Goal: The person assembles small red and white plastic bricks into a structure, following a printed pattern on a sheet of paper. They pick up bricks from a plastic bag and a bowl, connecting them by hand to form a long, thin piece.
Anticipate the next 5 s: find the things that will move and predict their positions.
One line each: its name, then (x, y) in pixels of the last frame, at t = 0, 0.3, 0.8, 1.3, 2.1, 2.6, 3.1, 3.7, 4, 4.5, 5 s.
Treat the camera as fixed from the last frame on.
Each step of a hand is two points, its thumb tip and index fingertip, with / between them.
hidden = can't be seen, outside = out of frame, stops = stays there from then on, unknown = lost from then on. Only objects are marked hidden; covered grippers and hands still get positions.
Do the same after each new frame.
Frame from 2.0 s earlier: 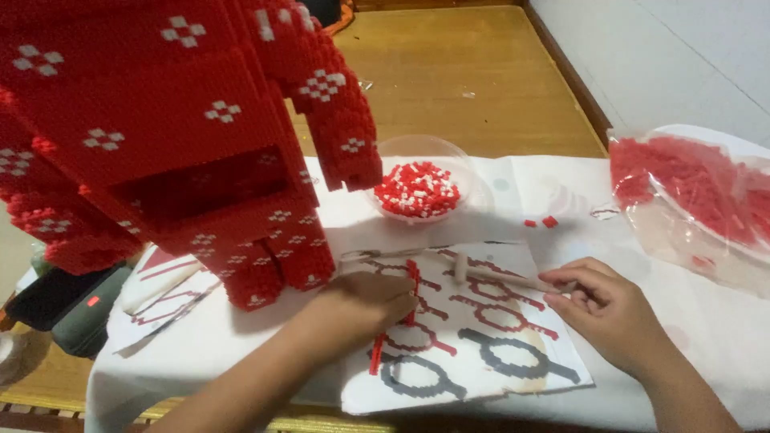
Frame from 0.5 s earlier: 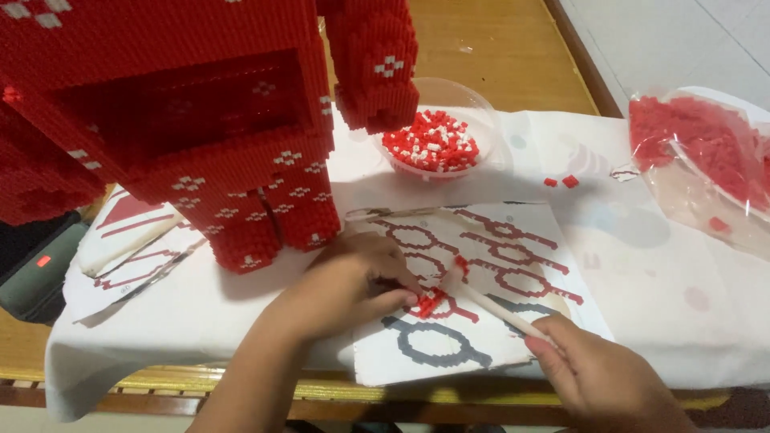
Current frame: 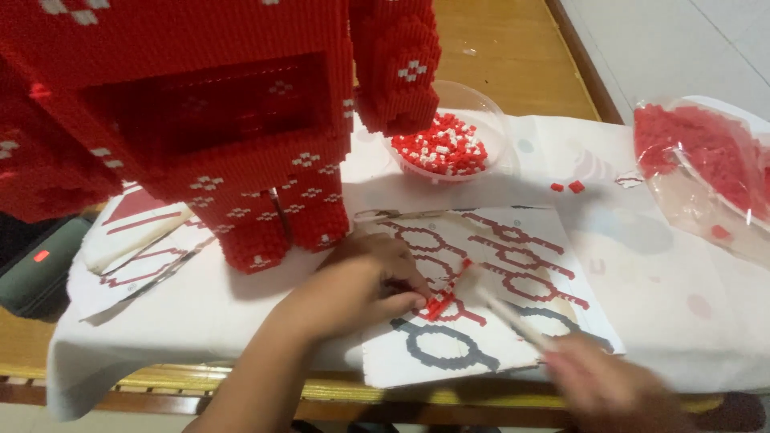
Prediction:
long thin red and white brick piece: (439, 302) (437, 301) (439, 299) (442, 292) (442, 308) (484, 344) (527, 354) (548, 366) (541, 366) (444, 272) (438, 279)
small white mallet: (508, 314) (498, 309) (501, 303) (535, 282) (591, 246) (597, 258) (597, 258) (597, 258) (597, 258) (585, 251) (489, 297)
left hand: (420, 302)/(421, 303) (418, 301)/(422, 301) (420, 300)/(423, 300) (420, 300)/(423, 298) (422, 319)/(428, 298) (471, 357)/(479, 335) (515, 352)/(528, 334) (539, 365)/(553, 343) (532, 367)/(548, 344) (424, 285)/(421, 278) (423, 282)/(404, 293)
right hand: (556, 367)/(552, 352) (556, 361)/(552, 339) (540, 350)/(547, 377) (708, 369)/(656, 346) (618, 270)/(628, 293) (537, 362)/(537, 294) (582, 360)/(580, 329) (604, 372)/(605, 342) (596, 370)/(594, 338) (616, 279)/(617, 281) (537, 344)/(523, 329)

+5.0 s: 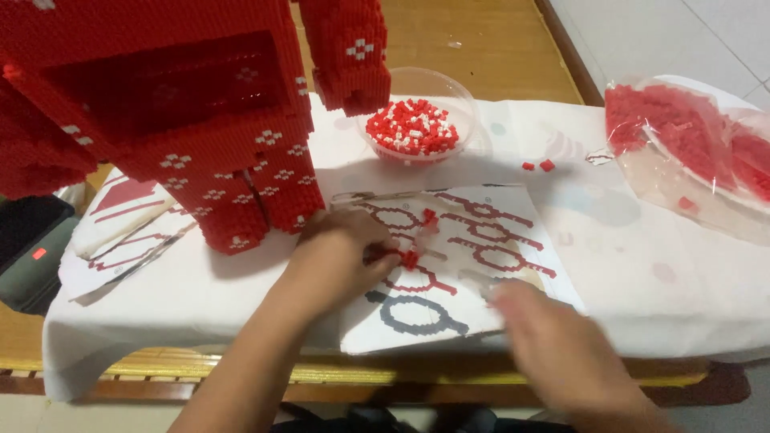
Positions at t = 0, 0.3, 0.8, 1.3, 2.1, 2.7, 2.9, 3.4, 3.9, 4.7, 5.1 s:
long thin red and white brick piece: (410, 254) (412, 249) (415, 252) (492, 262) (485, 154) (464, 168) (470, 159) (473, 159) (466, 160) (462, 161) (477, 170)
small white mallet: (463, 272) (460, 277) (491, 235) (560, 212) (582, 213) (598, 213) stops
left hand: (396, 257)/(379, 268) (396, 258)/(383, 267) (395, 260)/(380, 275) (475, 270)/(467, 262) (491, 163)/(503, 141) (470, 174)/(471, 186) (478, 164)/(481, 164) (489, 173)/(485, 163) (484, 171)/(485, 153) (478, 166)/(481, 159) (489, 176)/(494, 170)
right hand: (508, 312)/(497, 301) (501, 312)/(491, 308) (536, 287)/(515, 277) (579, 227)/(591, 221) (513, 170)/(530, 174) (547, 127)/(554, 143) (523, 164)/(533, 181) (524, 165)/(519, 191) (546, 133)/(554, 150) (542, 144)/(538, 140) (586, 138)/(584, 145)

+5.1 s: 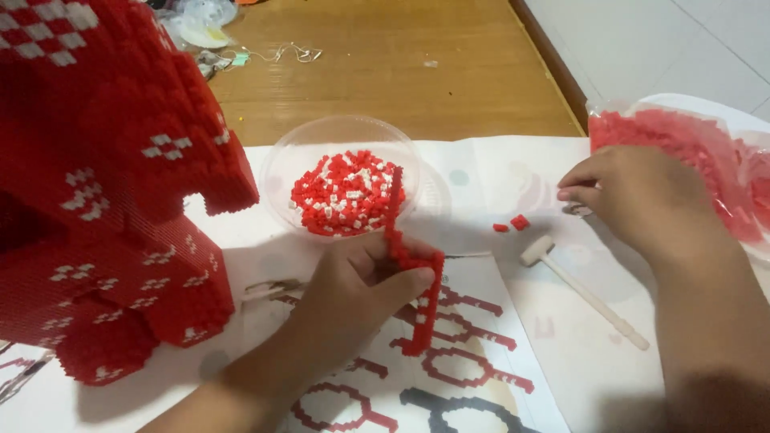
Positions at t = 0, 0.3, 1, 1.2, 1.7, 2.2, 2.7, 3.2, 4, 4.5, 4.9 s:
long thin red and white brick piece: (415, 260) (415, 262) (423, 268) (423, 267) (430, 278) (431, 275) (436, 281) (437, 283) stops
large clear plastic bag of red bricks: (674, 150) (674, 150) (674, 150) (674, 150) (674, 150) (676, 174) (667, 178) (689, 181) (687, 178) (724, 186) (664, 191)
left hand: (428, 272)/(439, 257) (427, 271)/(440, 257) (435, 284)/(445, 274) (438, 284)/(446, 275) (445, 294)/(454, 286) (449, 292)/(452, 280) (452, 299)/(460, 287) (454, 302)/(460, 295) (454, 305)/(461, 295) (453, 308)/(457, 301) (451, 303)/(456, 299)
right hand: (566, 192)/(565, 198) (590, 190)/(586, 186) (589, 173)/(587, 183) (685, 240)/(678, 229) (704, 269)/(664, 254) (688, 237)/(684, 239) (658, 260)/(669, 277) (735, 258)/(763, 197) (744, 259)/outside outside (740, 266)/(715, 293)

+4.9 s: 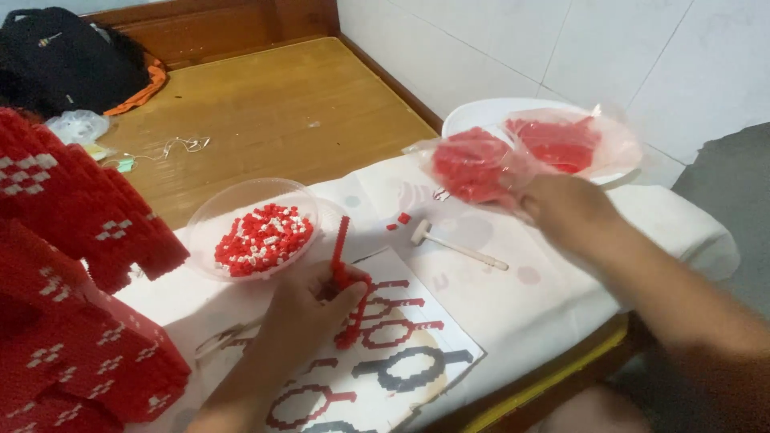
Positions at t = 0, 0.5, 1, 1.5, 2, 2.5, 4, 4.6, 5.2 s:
long thin red and white brick piece: (353, 279) (351, 280) (352, 278) (359, 306) (358, 304) (354, 313) (354, 290) stops
large clear plastic bag of red bricks: (475, 168) (479, 170) (486, 180) (485, 183) (488, 154) (509, 125) (521, 99) (443, 212) (459, 210)
left hand: (363, 286)/(368, 283) (364, 287)/(367, 283) (363, 287)/(367, 279) (372, 307)/(375, 296) (357, 293)/(344, 254) (357, 287)/(352, 262) (528, 250)/(512, 238) (375, 210)/(420, 201) (450, 194)/(456, 218)
right hand: (525, 198)/(524, 219) (534, 221)/(487, 190) (520, 228)/(500, 205) (522, 236)/(489, 235) (543, 151)/(536, 143) (573, 66)/(553, 51) (580, 10)/outside (545, 112)/(514, 51) (500, 140)/(498, 137)

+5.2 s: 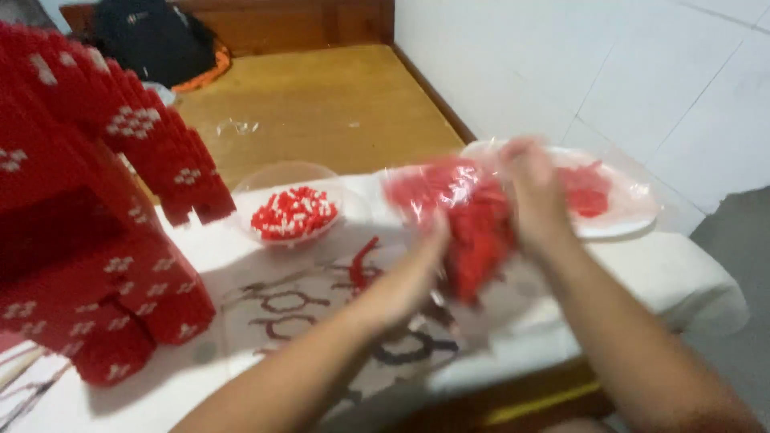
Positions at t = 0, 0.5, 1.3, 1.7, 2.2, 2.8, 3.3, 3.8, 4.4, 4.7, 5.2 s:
large clear plastic bag of red bricks: (460, 219) (439, 247) (448, 194) (387, 174) (401, 200) (443, 170) (458, 198) (474, 213) (450, 205) (430, 199) (430, 199)
left hand: (446, 199)/(458, 228) (420, 194)/(449, 232) (377, 206)/(409, 198) (332, 152)/(372, 142) (360, 165)/(399, 162) (303, 186)/(386, 182) (400, 156)/(427, 134) (406, 197)/(427, 195) (322, 179)/(389, 190) (332, 182)/(382, 191) (344, 202)/(381, 209)
right hand: (504, 163)/(503, 161) (473, 207)/(478, 206) (503, 169)/(532, 140) (460, 206)/(471, 183) (529, 127)/(507, 149) (506, 163)/(528, 170) (514, 185)/(453, 194) (510, 208)/(501, 192) (487, 188)/(488, 186) (469, 185)/(456, 140) (482, 195)/(460, 148)

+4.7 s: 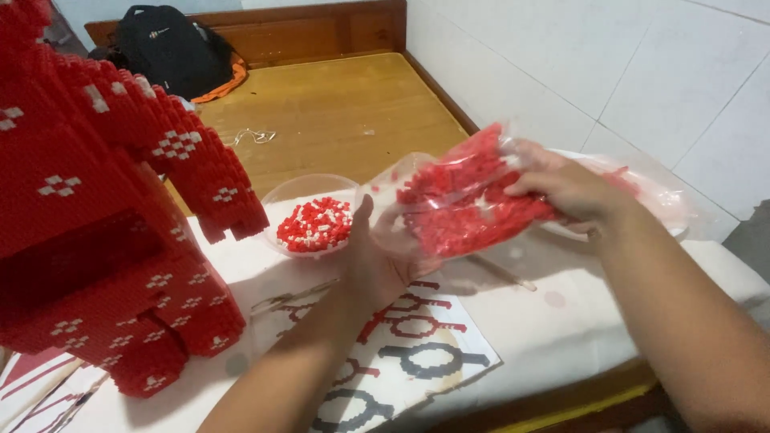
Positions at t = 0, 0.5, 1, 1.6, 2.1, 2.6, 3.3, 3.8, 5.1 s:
large clear plastic bag of red bricks: (463, 202) (462, 201) (471, 214) (464, 220) (437, 222) (510, 204) (488, 226) (493, 226) (480, 240)
left hand: (366, 187)/(413, 194) (375, 205)/(411, 211) (404, 209)/(423, 215) (383, 198)/(392, 174) (370, 209)/(383, 150) (347, 197)/(384, 187) (395, 231)/(406, 217) (389, 239)/(405, 229) (393, 220)/(405, 223)
right hand: (504, 187)/(489, 141) (516, 197)/(492, 148) (533, 188)/(485, 181) (515, 234)/(483, 208) (529, 230)/(472, 204) (539, 213)/(539, 183) (511, 222)/(512, 206) (529, 221)/(523, 186) (531, 253)/(537, 211)

